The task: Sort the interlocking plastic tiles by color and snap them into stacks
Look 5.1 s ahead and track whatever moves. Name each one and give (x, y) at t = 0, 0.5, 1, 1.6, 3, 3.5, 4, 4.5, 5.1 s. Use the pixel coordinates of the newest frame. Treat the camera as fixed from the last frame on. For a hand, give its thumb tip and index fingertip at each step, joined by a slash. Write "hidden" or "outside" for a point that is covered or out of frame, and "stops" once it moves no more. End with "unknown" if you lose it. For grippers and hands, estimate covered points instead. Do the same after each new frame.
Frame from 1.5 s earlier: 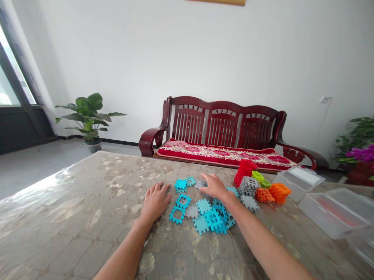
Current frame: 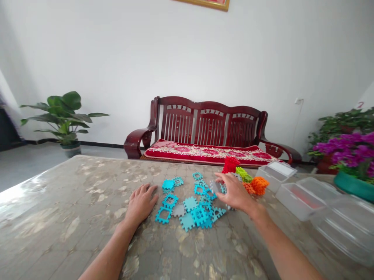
gray open-center tile: (219, 187) (234, 195) hidden hidden (232, 195) stops
blue square frame tile: (210, 194) (210, 194) (210, 194) hidden (258, 202) (258, 201) (260, 202) (261, 201) (265, 202)
right hand: (220, 192)/(214, 175) (239, 201)/(229, 188) (217, 198)/(209, 194) (214, 196)/(207, 192) (259, 208)/(254, 204) (259, 206)/(254, 202) (261, 206)/(258, 202) (263, 205)/(259, 202) (269, 208)/(262, 201)

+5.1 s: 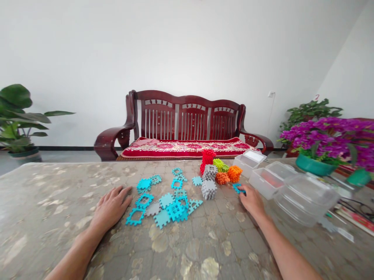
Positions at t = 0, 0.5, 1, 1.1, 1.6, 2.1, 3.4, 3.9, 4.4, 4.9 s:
blue square frame tile: (239, 188) (240, 189) (240, 188) (239, 187) (238, 190) (237, 190) (237, 190) (237, 190) (233, 191) (227, 193)
blue open-center tile: (177, 184) (177, 184) (177, 184) (177, 184) (177, 184) (177, 184) (209, 195) (237, 188) (233, 189) (227, 190)
right hand: (243, 193)/(237, 188) (240, 192)/(241, 185) (245, 185)/(241, 190) (244, 186)/(241, 187) (238, 191)/(238, 189) (201, 198)/(194, 195) (214, 200)/(212, 183) (242, 191)/(240, 178) (236, 193)/(234, 187) (229, 195)/(229, 187)

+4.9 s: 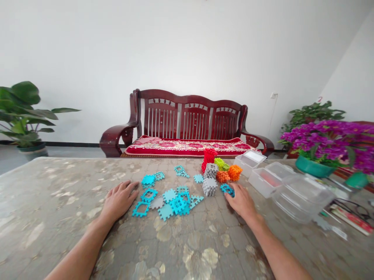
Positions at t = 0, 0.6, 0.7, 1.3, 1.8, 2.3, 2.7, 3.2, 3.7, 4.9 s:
blue cutout tile: (177, 205) (177, 205) (177, 205) (177, 205) (177, 205) (193, 193) (202, 200) (200, 205) (206, 212) (223, 189)
right hand: (228, 193)/(229, 185) (228, 192)/(231, 186) (229, 192)/(230, 187) (226, 188)/(227, 184) (180, 214)/(181, 195) (196, 202)/(196, 185) (207, 208)/(204, 193) (204, 213)/(197, 200) (209, 215)/(200, 208) (225, 190)/(225, 181)

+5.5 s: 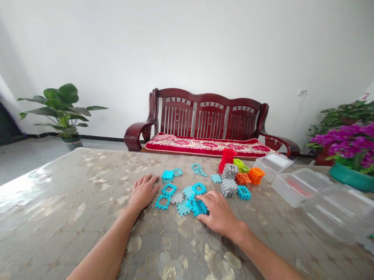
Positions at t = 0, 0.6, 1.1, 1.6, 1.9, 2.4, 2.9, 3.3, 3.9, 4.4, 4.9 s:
solid blue square tile: (200, 208) (205, 199) (210, 199) (209, 196) (244, 179) (245, 190) stops
blue round-hole tile: (199, 188) (199, 188) (199, 188) (199, 188) (199, 188) (199, 188) (199, 188) (200, 187) (209, 196) (229, 224) (231, 221)
right hand: (199, 216)/(196, 199) (214, 199)/(204, 198) (215, 205)/(209, 190) (210, 200)/(209, 184) (243, 184)/(247, 171) (247, 194)/(247, 183) (250, 191)/(249, 184) (206, 195)/(199, 183) (213, 196)/(203, 185) (236, 214)/(227, 204) (237, 229)/(225, 216)

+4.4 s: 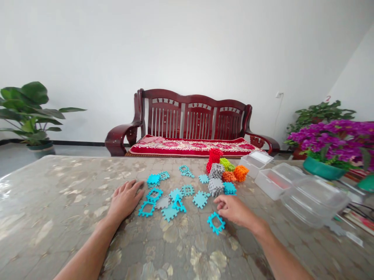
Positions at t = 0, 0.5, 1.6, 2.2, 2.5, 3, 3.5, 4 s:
blue round-hole tile: (216, 223) (218, 221) (229, 187) stops
solid blue square tile: (154, 180) (154, 180) (154, 180) (154, 180) (154, 180) (159, 179) (176, 192) (175, 191)
right hand: (223, 212)/(214, 204) (223, 228)/(211, 217) (235, 188)/(228, 184) (188, 186)/(183, 178) (161, 184)/(157, 173) (161, 183)/(158, 173) (188, 198)/(178, 190) (175, 195)/(174, 183)

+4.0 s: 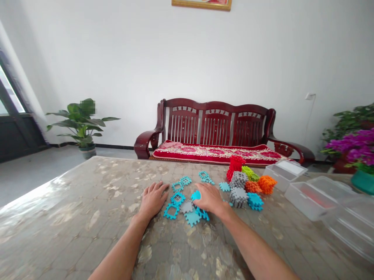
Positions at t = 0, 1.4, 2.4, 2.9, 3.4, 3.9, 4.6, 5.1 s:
solid blue square tile: (196, 196) (254, 206) (254, 198) (254, 198) (254, 198) hidden hidden hidden
blue arch-cutout tile: (178, 198) (178, 198) (192, 192) (207, 204) (219, 194) (256, 194) (253, 196) (253, 197)
right hand: (197, 200)/(194, 188) (247, 204)/(239, 199) (192, 190)/(192, 196) (213, 210)/(202, 195) (223, 201)/(215, 185) (259, 199)/(250, 184) (256, 202)/(246, 188) (258, 206)/(246, 191)

